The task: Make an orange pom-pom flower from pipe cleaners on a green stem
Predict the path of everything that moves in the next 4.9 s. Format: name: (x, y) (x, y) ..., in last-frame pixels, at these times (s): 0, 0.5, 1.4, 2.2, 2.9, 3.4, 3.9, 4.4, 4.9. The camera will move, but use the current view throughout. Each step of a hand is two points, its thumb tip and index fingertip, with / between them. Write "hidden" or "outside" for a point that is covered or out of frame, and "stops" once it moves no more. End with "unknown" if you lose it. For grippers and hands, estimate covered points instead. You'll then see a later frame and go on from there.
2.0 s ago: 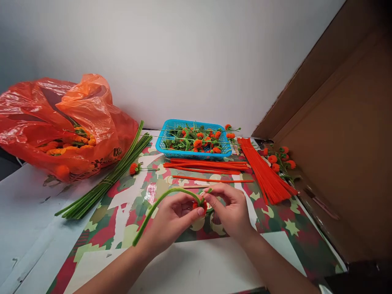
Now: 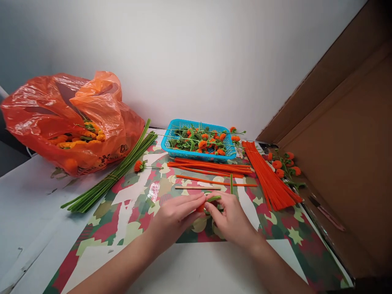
orange pom-pom flower with green pipe-cleaner stem: (202, 205) (198, 204) (198, 206) (195, 205) (200, 196) (199, 196) (198, 196) (196, 197) (200, 194)
left hand: (200, 211)/(210, 202) (204, 202)/(204, 200) (203, 197)/(202, 203) (203, 202)/(201, 206) (198, 198)/(200, 200) (197, 198)/(198, 201) (196, 196)/(197, 195) (198, 190)/(192, 204) (200, 195)/(195, 207)

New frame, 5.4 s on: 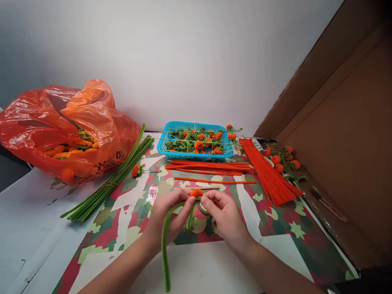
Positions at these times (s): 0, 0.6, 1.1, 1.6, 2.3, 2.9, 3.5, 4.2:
orange pom-pom flower with green pipe-cleaner stem: (196, 194) (195, 198) (194, 197) (192, 193) (195, 196) (194, 200) (201, 208) (199, 207)
left hand: (195, 199)/(191, 209) (200, 196)/(189, 205) (196, 196)/(189, 207) (191, 200)/(193, 207) (194, 191)/(191, 203) (198, 201)/(195, 197) (203, 209)/(198, 210) (202, 205)/(198, 206)
right hand: (201, 195)/(200, 203) (200, 200)/(198, 204) (203, 200)/(199, 204) (201, 200)/(198, 206) (205, 189)/(204, 206) (199, 202)/(194, 189) (202, 193)/(203, 197) (205, 205)/(206, 208)

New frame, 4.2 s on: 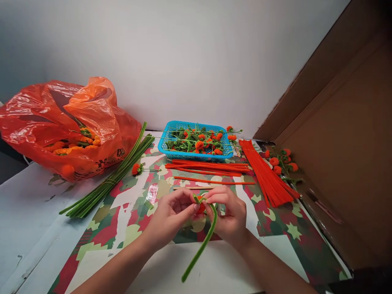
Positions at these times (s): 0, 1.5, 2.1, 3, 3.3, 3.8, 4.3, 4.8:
orange pom-pom flower with green pipe-cleaner stem: (200, 206) (198, 209) (197, 202) (197, 203) (197, 199) (197, 198) (196, 201) (194, 193)
left hand: (203, 204)/(199, 206) (201, 205)/(193, 205) (199, 201)/(194, 203) (201, 205)/(193, 205) (201, 202)/(196, 206) (198, 200)/(194, 208) (197, 193)/(191, 200) (195, 197)/(190, 205)
right hand: (206, 204)/(207, 206) (200, 207)/(201, 205) (203, 201)/(200, 201) (203, 203)/(198, 210) (201, 199)/(200, 207) stops

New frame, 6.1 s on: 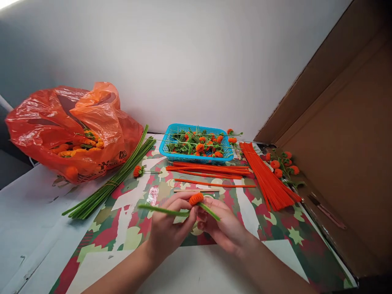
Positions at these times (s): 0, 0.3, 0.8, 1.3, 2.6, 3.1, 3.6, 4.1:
orange pom-pom flower with green pipe-cleaner stem: (196, 200) (197, 192) (199, 209) (196, 203) (198, 203) (200, 199) (198, 199) (198, 212)
left hand: (193, 209)/(196, 215) (195, 200)/(194, 194) (201, 207)/(206, 203) (197, 202)/(200, 197) (198, 206)/(196, 216) (192, 204)/(197, 205) (195, 202)/(196, 206) (191, 200)/(199, 204)
right hand: (200, 200)/(197, 205) (198, 202)/(197, 211) (199, 201)/(196, 201) (206, 215)/(195, 214) (204, 211)/(193, 212) (201, 202)/(198, 204) stops

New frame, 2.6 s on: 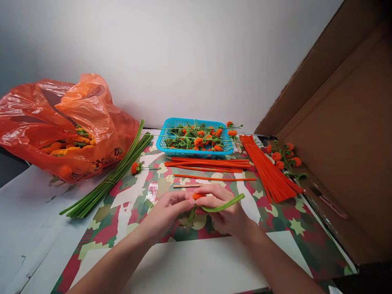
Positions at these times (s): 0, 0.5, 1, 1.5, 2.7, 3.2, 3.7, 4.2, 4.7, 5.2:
orange pom-pom flower with green pipe-cleaner stem: (197, 198) (199, 194) (198, 194) (198, 208) (201, 220) (200, 228) (199, 204) (199, 210) (203, 213) (203, 219)
left hand: (197, 201)/(196, 212) (191, 200)/(196, 200) (194, 197)/(196, 202) (190, 196)/(198, 199) (201, 207)/(202, 214) (204, 210)/(200, 223) (203, 204)/(202, 197) (196, 201)/(198, 201) (201, 208)/(200, 210) (203, 215)/(199, 216)
right hand: (204, 206)/(192, 208) (200, 197)/(197, 199) (201, 197)/(198, 199) (199, 197)/(198, 201) (204, 195)/(205, 195) (202, 200)/(203, 202) (210, 192)/(212, 194) (211, 190)/(210, 192) (204, 194)/(210, 195) (206, 190)/(211, 182)

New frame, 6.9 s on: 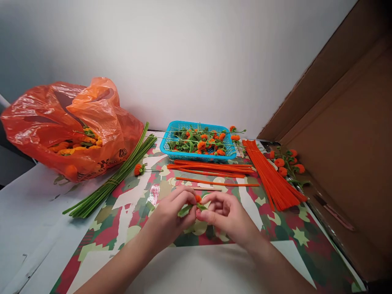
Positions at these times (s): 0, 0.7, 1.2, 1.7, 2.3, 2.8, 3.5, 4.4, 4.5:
orange pom-pom flower with green pipe-cleaner stem: (198, 202) (197, 209) (196, 206) (195, 207) (189, 208) (189, 206) (198, 211) stops
roll of green floral tape: (208, 203) (206, 209) (205, 213) (204, 211) (207, 204) (207, 206) (211, 206) stops
left hand: (194, 206)/(195, 211) (205, 209)/(199, 211) (201, 206)/(202, 199) (203, 209)/(202, 205) (197, 206)/(193, 214) (201, 204)/(197, 213) (204, 204)/(203, 209) (204, 204)/(202, 212) (204, 204)/(203, 212)
right hand: (200, 214)/(199, 207) (206, 204)/(205, 210) (205, 206)/(206, 214) (204, 208)/(206, 217) (210, 208)/(208, 217) (207, 205)/(204, 213) (206, 204)/(205, 209) (201, 209)/(198, 216) (202, 209)/(200, 214)

